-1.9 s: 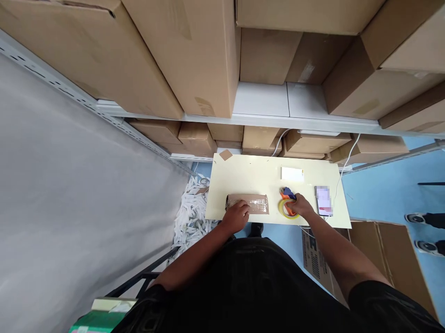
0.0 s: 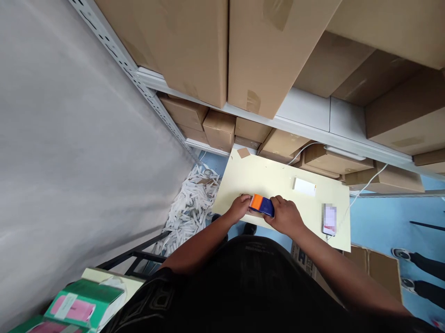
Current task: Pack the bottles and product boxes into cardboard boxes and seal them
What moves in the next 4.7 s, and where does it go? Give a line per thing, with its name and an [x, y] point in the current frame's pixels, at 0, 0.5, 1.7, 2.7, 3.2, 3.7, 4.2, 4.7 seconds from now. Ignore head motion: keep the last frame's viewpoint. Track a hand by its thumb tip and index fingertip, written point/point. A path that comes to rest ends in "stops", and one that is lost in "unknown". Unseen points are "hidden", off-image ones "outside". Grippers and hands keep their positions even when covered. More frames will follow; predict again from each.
small flat cardboard box: [253, 209] [254, 208] [251, 212] [263, 208] [263, 208] [260, 208] [262, 202] [264, 198]
blue and orange tape dispenser: [262, 205] [263, 206] [260, 209] [298, 218] [288, 217] [295, 217] [303, 216] [298, 217]
left hand: [255, 198]/[257, 202] [254, 196]/[253, 203] [249, 221]/[254, 194] [252, 217]/[256, 196] [252, 218]/[257, 195] [246, 215]/[242, 197] [250, 197]/[246, 196] [255, 196]/[252, 196]
right hand: [266, 214]/[270, 203] [268, 214]/[269, 205] [265, 216]/[267, 206] [305, 227]/[301, 217] [296, 225]/[290, 215] unknown

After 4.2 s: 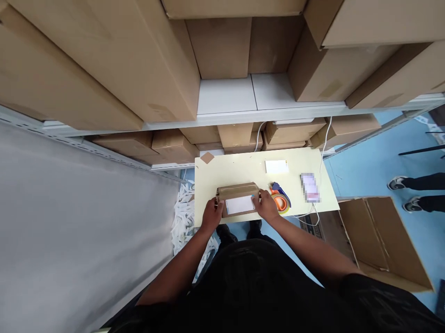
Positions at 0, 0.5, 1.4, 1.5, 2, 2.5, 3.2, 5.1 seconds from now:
small flat cardboard box: [238, 200] [238, 196] [235, 194] [235, 194] [246, 198] [239, 198] [235, 199] [244, 187]
blue and orange tape dispenser: [280, 198] [279, 199] [267, 222] [270, 232] [263, 232] [257, 233] [254, 208] [255, 206]
left hand: [222, 201]/[221, 200] [225, 198]/[224, 199] [255, 199]/[254, 202] [255, 194]/[254, 196] [254, 191]/[257, 188] [248, 183]/[250, 176] [236, 222]/[236, 198] [240, 212]/[240, 192]
right hand: [254, 198]/[256, 192] [280, 198]/[285, 194] [274, 226]/[274, 210] [275, 234]/[277, 220] [268, 233]/[267, 226] [263, 234]/[261, 227] [256, 209]/[257, 203] [259, 210]/[257, 202]

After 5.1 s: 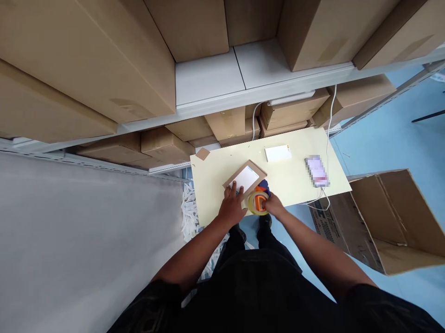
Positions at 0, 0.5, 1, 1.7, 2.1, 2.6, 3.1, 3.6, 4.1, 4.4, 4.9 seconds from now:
small flat cardboard box: [245, 179] [234, 180] [233, 188] [231, 183] [230, 184] [230, 184] [230, 185] [230, 185] [230, 185] [229, 188] [233, 188]
blue and orange tape dispenser: [259, 198] [261, 193] [260, 194] [252, 211] [266, 217] [291, 190] [293, 171] [242, 74] [238, 69] stops
left hand: [244, 207]/[241, 186] [243, 201]/[235, 177] [239, 208]/[236, 185] [240, 196]/[233, 177] [240, 195]/[233, 177] [239, 195]/[233, 176] [240, 197]/[232, 177] [240, 197]/[233, 178] [239, 197]/[233, 178] [224, 188]/[224, 177] [217, 197]/[217, 199]
right hand: [264, 201]/[261, 193] [268, 200]/[261, 192] [263, 199]/[259, 191] [258, 212]/[251, 203] [273, 217]/[269, 209] [297, 192]/[295, 184] [300, 172]/[296, 163] [248, 84]/[254, 79] unknown

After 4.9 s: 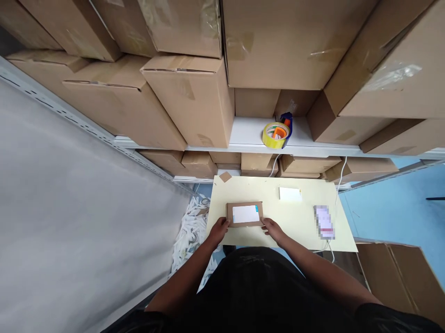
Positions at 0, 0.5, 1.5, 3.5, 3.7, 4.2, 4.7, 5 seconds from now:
white shipping label: [290, 194] [290, 194] [292, 192] [268, 193] [269, 194] [273, 193] [262, 196] [263, 191]
left hand: [230, 218]/[228, 220] [233, 218]/[234, 217] [289, 202]/[288, 202] [261, 187]/[259, 191] [267, 187]/[258, 184] [278, 196]/[273, 190] [263, 189]/[262, 189] [264, 187]/[260, 182]
right hand: [262, 217]/[261, 222] [270, 213]/[267, 219] [293, 230]/[290, 233] [284, 200]/[279, 188] [283, 201]/[279, 188] [284, 200]/[279, 188] [284, 200]/[279, 188] [285, 198]/[286, 182]

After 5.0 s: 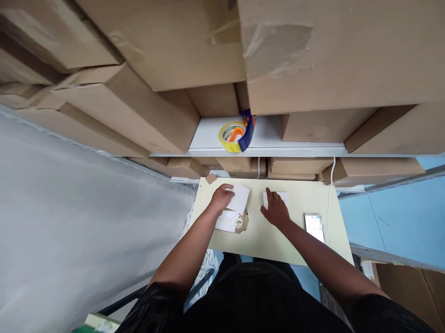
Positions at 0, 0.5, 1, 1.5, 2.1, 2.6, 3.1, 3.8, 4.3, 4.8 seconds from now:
white shipping label: [238, 198] [234, 225] [154, 302] [146, 308] [165, 289] [164, 276] [170, 269] [174, 271] [182, 266] [212, 235]
left hand: [234, 194]/[233, 188] [202, 244]/[206, 236] [111, 320]/[128, 311] [110, 325]/[120, 319] [133, 302]/[137, 303] [161, 277]/[165, 278] [157, 269]/[160, 270] [138, 257]/[146, 250] [175, 274]/[175, 278] [198, 237]/[197, 243]
right hand: [263, 205]/[266, 187] [221, 235]/[224, 232] [139, 315]/[159, 288] [129, 327]/[152, 296] [149, 306]/[165, 287] [161, 287]/[168, 280] [184, 261]/[182, 266] [176, 263]/[183, 263] [181, 278]/[191, 272] [225, 248]/[230, 259]

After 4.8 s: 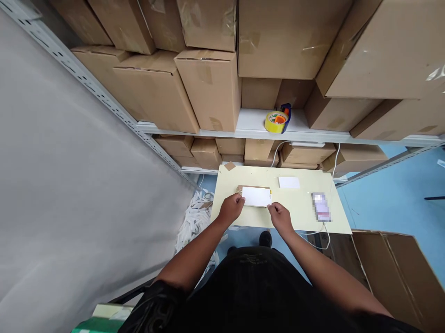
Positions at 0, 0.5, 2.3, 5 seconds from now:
small flat cardboard box: [253, 194] [254, 193] [419, 226] hidden
white shipping label: [256, 196] [254, 194] [405, 223] hidden
left hand: [244, 198]/[242, 204] [244, 194]/[240, 193] [388, 206]/[379, 196] outside
right hand: [269, 205]/[272, 214] [265, 201]/[267, 203] [440, 249]/[421, 247] unknown

